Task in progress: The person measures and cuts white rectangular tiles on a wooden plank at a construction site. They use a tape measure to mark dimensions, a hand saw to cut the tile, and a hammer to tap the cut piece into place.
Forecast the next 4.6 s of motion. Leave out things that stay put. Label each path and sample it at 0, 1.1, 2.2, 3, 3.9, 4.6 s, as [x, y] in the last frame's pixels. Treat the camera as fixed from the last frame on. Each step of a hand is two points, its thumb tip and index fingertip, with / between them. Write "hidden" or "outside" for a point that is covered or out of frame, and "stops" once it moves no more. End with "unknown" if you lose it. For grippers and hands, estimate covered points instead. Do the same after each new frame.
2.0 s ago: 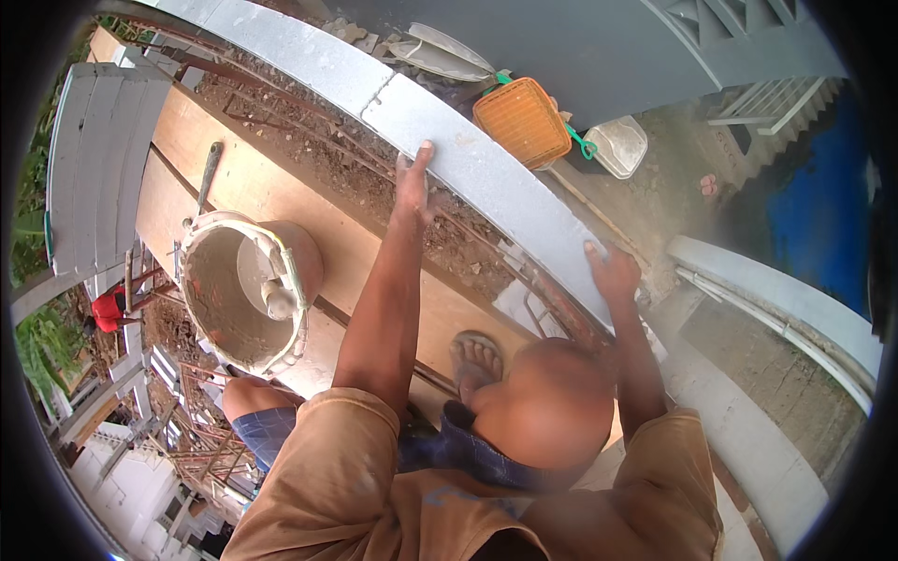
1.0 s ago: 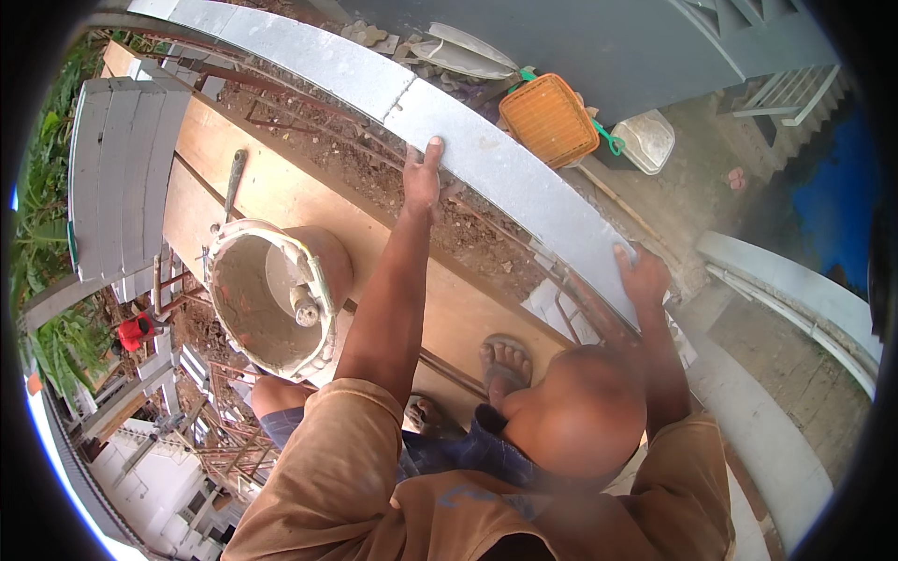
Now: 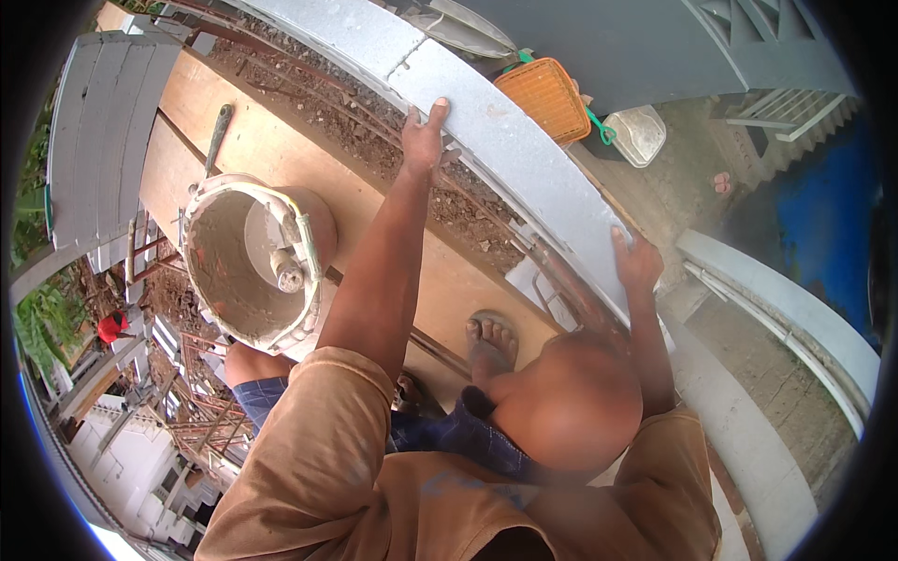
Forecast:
left hand: [443, 102]/[431, 106] [468, 96]/[433, 108] [442, 103]/[411, 105] [444, 100]/[425, 97] [431, 99]/[421, 101] [503, 186]/[466, 158]
right hand: [614, 230]/[629, 229] [610, 214]/[634, 200] [689, 308]/[675, 292] [672, 287]/[639, 272] [588, 226]/[616, 199] [599, 225]/[621, 201]

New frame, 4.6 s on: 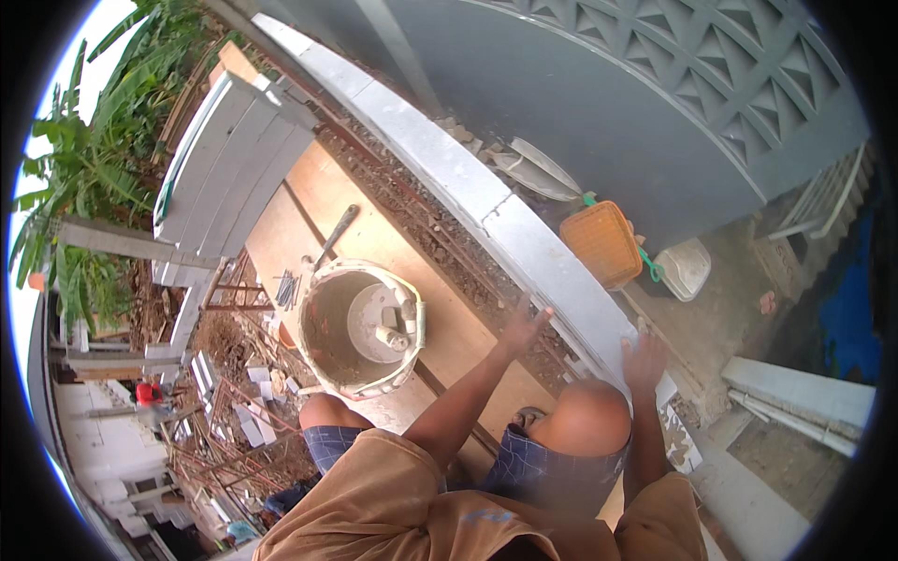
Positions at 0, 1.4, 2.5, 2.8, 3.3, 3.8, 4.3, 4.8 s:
left hand: [550, 312]/[525, 290] outside/[209, 528] [144, 470]/[166, 463] [239, 524]/[257, 523] [120, 383]/[145, 397] [135, 250]/[152, 261] [149, 184]/[160, 193] [190, 159]/[191, 169]
right hand: [625, 343]/[643, 321] [671, 489]/[679, 468] [320, 165]/[362, 171] [328, 182]/[364, 184] [185, 89]/[211, 84] [233, 71]/[258, 68] [204, 91]/[225, 86] [229, 82]/[245, 80]

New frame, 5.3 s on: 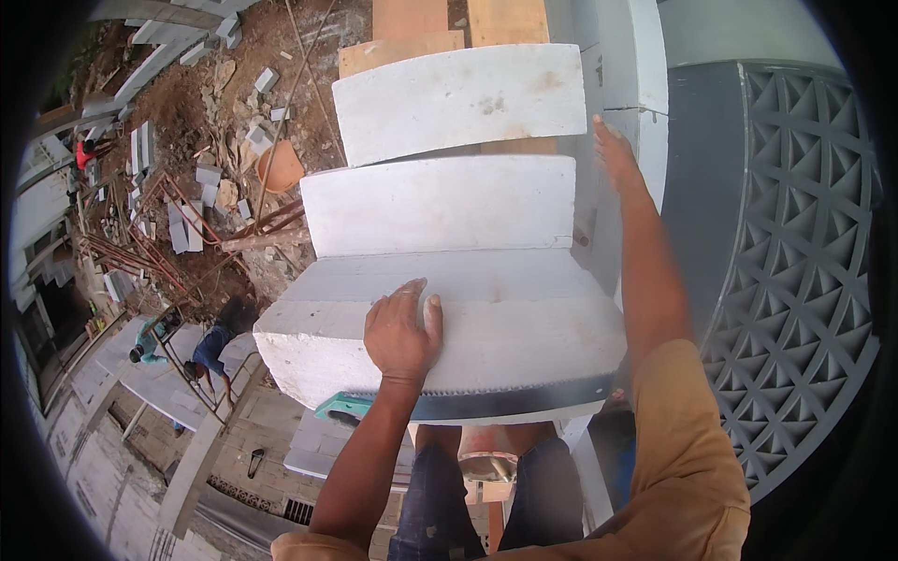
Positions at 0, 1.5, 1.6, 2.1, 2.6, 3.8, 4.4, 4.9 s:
white rectangular concrete block: [460, 101] [453, 89] [474, 89] hidden hidden [516, 554] [598, 390] [559, 388]
hand saw with green handle: [470, 404] [470, 404] [470, 404] [470, 404] [470, 404] [397, 377] [319, 506] [290, 475]
left hand: [432, 300]/[420, 284] [437, 298]/[428, 289] [441, 291]/[429, 284] [397, 371]/[358, 336] [535, 429]/[560, 406] [379, 390]/[377, 383] [237, 527]/[231, 518] [205, 527]/[206, 520]
right hand: [594, 117]/[600, 127] [469, 161]/[584, 58] [518, 174]/[635, 19] unknown

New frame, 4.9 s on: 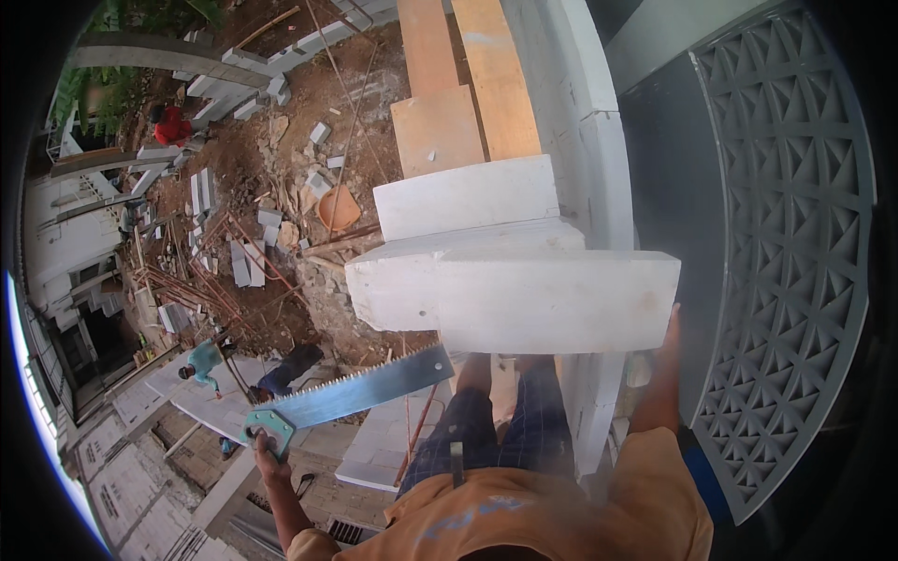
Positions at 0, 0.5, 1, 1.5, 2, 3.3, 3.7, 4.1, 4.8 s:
white rectangular concrete block: [554, 300] [556, 294] [556, 282] [545, 285] stops
hand saw with green handle: [351, 394] [390, 278] [410, 262] [397, 258] [392, 270] stops
left hand: [261, 433]/[264, 430] [378, 367]/[391, 359] [415, 342]/[429, 345] [423, 298]/[403, 290] [395, 314]/[389, 297] [486, 425]/[492, 396] [469, 337]/[466, 322] [448, 353]/[440, 337] [414, 310]/[408, 293]
right hand: [680, 304]/[657, 297] [671, 293]/[655, 287] [681, 286]/[672, 281] [638, 348]/[653, 333] [585, 441]/[580, 437] [604, 458]/[586, 439] [691, 462]/[680, 431] [598, 468]/[604, 456] [596, 481]/[603, 465]

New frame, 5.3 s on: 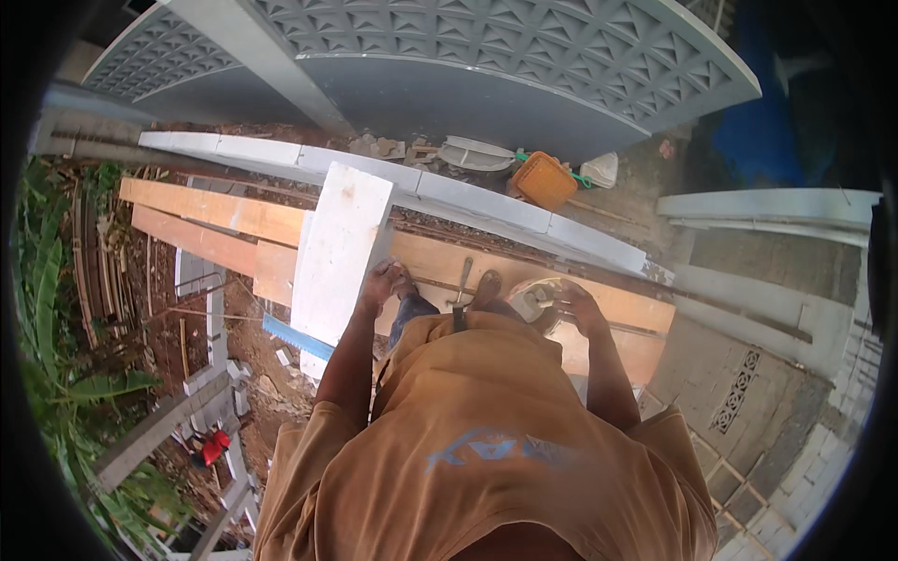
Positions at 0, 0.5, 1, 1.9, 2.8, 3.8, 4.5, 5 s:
left hand: [399, 262]/[399, 258] [495, 221]/[493, 221] [443, 187]/[440, 186] [506, 189]/[507, 191] [543, 229]/[539, 254] [546, 207]/[546, 201] [640, 332]/[637, 326] [639, 362]/[638, 352]
right hand: [564, 289]/[561, 282] [571, 310]/[564, 300] [576, 345]/[581, 337] [556, 350]/[553, 341] [540, 362]/[541, 351] [545, 404]/[545, 396] [481, 424]/[481, 417] [459, 382]/[458, 377]

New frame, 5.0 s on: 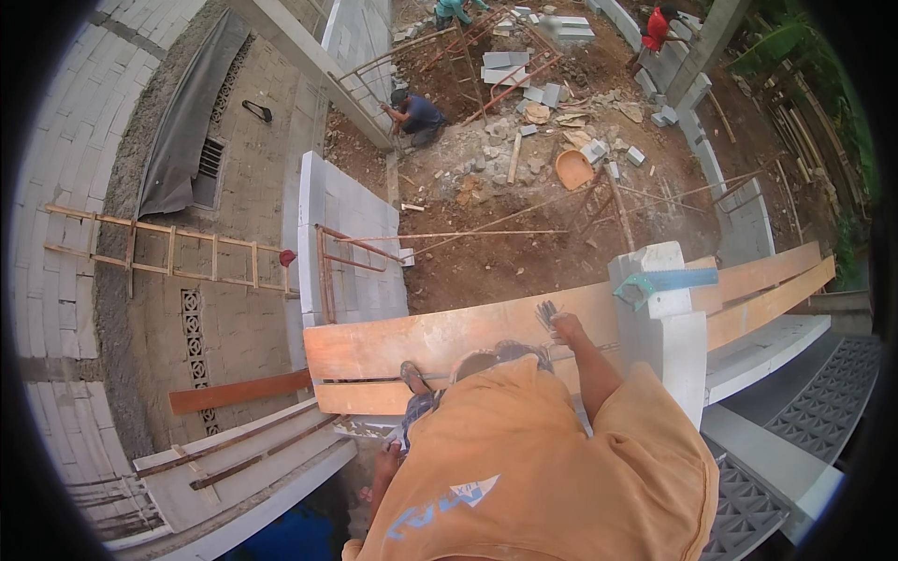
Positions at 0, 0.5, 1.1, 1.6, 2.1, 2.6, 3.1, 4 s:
left hand: [399, 440]/[398, 436] [344, 381]/[345, 376] [377, 373]/[379, 369] [395, 388]/[389, 379] [397, 329]/[396, 299] [400, 324]/[391, 305] [372, 410]/[377, 412] [373, 404]/[377, 400]
right hand: [551, 319]/[551, 319] [537, 358]/[539, 353] [552, 346]/[558, 340] [534, 344]/[539, 336] [457, 337]/[459, 322] [489, 275]/[492, 271] [536, 113]/[550, 72] [533, 83]/[546, 66]

